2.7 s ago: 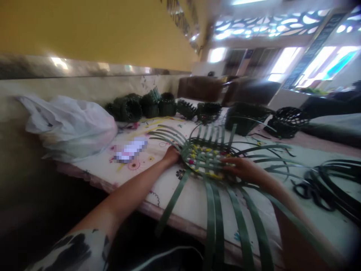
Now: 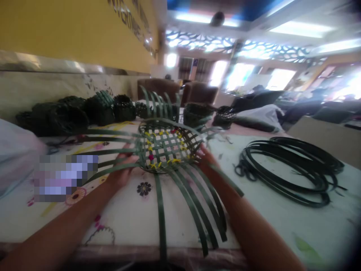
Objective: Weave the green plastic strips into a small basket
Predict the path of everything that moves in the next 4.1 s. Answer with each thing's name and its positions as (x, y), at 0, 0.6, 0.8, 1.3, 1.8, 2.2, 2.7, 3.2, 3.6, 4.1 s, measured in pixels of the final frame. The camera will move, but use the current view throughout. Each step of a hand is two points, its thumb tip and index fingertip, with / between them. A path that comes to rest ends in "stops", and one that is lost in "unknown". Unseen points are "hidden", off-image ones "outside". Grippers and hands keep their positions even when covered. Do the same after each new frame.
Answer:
partly woven green strip basket with yellow ties: (166, 148) (169, 142) (166, 142) (165, 142) (163, 145) (165, 146) (165, 149) (163, 136) (164, 135) (161, 135)
right hand: (199, 144)/(194, 144) (193, 150)/(192, 148) (193, 150)/(190, 147) (193, 150)/(191, 146) (190, 151)/(189, 148) (190, 152)/(187, 148) (196, 145)/(184, 149) (183, 150)/(181, 147) (177, 144)/(181, 135) (181, 146)/(187, 137)

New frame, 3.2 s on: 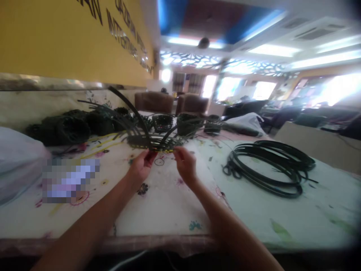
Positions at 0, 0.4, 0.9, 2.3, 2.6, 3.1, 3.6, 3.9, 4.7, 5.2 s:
partly woven green strip basket with yellow ties: (157, 141) (159, 140) (155, 140) (145, 142) (145, 143) (146, 146) (150, 147) (152, 146) (151, 144) (148, 143)
left hand: (150, 148)/(149, 144) (159, 149)/(159, 147) (163, 148)/(159, 146) (162, 151)/(154, 150) (162, 152)/(154, 150) (162, 154)/(155, 154) (165, 158)/(157, 157) (170, 160)/(158, 156) (169, 159)/(159, 152) (167, 157)/(156, 151)
right hand: (174, 152)/(173, 150) (169, 147)/(173, 140) (172, 148)/(177, 141) (166, 155)/(162, 146) (166, 155)/(162, 147) (168, 154)/(171, 141) (172, 156)/(172, 153) (173, 157)/(175, 154) (173, 156)/(173, 154) (175, 155)/(172, 150)

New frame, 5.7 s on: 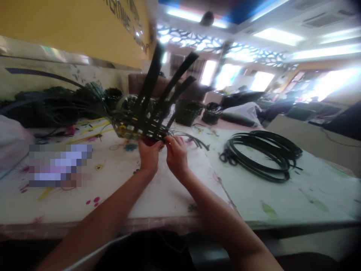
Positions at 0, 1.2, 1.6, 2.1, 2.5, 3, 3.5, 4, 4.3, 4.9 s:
partly woven green strip basket with yellow ties: (143, 127) (139, 127) (138, 127) (137, 127) (138, 128) (148, 125) (170, 119) (167, 132) (166, 131) (165, 125)
left hand: (164, 140)/(152, 135) (162, 135)/(151, 134) (159, 139)/(155, 136) (159, 138)/(156, 135) (161, 138)/(158, 140) (172, 131)/(168, 135) (170, 139)/(172, 128) (157, 124)/(152, 115) (156, 122)/(152, 116) (152, 124)/(151, 122)
right hand: (169, 143)/(162, 140) (167, 143)/(159, 138) (166, 144)/(159, 140) (166, 143)/(161, 136) (163, 145)/(156, 139) (173, 139)/(166, 132) (199, 123)/(197, 118) (191, 129)/(189, 126) (189, 130)/(188, 126) (185, 128)/(181, 131)

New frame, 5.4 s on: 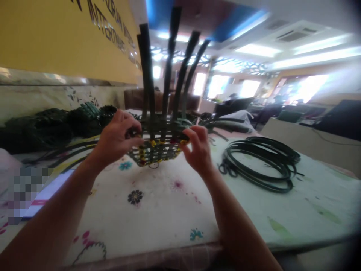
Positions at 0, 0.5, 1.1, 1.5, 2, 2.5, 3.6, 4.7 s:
right hand: (184, 141)/(180, 131) (178, 138)/(175, 131) (175, 135)/(171, 132) (173, 135)/(170, 134) (174, 135)/(169, 129) (171, 137)/(171, 128) (169, 136)/(172, 134) (171, 137)/(170, 131)

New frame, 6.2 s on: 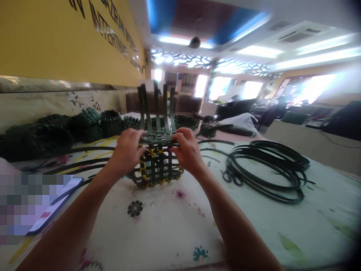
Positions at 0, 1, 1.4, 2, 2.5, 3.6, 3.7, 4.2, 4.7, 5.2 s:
partly woven green strip basket with yellow ties: (157, 163) (157, 164) (158, 165) (158, 164) (158, 165) (158, 182) (159, 181) (158, 173) (158, 174) (158, 200)
left hand: (145, 145)/(146, 135) (146, 148)/(147, 137) (146, 147)/(147, 137) (146, 149)/(149, 137) (146, 150)/(149, 139) (135, 180)/(128, 170) (137, 171)/(131, 166) (136, 160)/(131, 157) (138, 163)/(130, 159) (123, 212)/(114, 198)
right hand: (173, 146)/(172, 142) (173, 147)/(173, 144) (174, 148)/(173, 144) (175, 149)/(173, 144) (174, 150)/(169, 141) (182, 174)/(182, 168) (181, 173)/(181, 167) (178, 164)/(179, 161) (178, 167)/(181, 158) (185, 219)/(193, 193)

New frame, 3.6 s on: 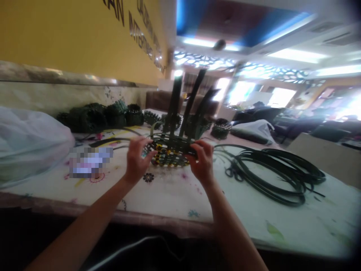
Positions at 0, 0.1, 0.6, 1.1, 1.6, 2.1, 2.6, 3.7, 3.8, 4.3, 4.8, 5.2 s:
partly woven green strip basket with yellow ties: (171, 154) (172, 153) (171, 149) (171, 149) (169, 166) (168, 179) (166, 177) stops
left hand: (156, 149)/(151, 142) (157, 144)/(154, 140) (157, 137)/(153, 135) (158, 140)/(153, 137) (145, 169)/(140, 160) (124, 191)/(124, 179) (138, 189)/(142, 187) (144, 156)/(144, 154) unknown
right hand: (189, 152)/(189, 146) (188, 151)/(189, 145) (187, 145)/(188, 142) (187, 147)/(190, 140) (186, 182)/(195, 161) (190, 216)/(183, 207) (188, 200)/(180, 198) (189, 181)/(175, 178) (176, 180)/(170, 173) (167, 188)/(168, 173) (173, 182)/(170, 172) (188, 203)/(180, 195)

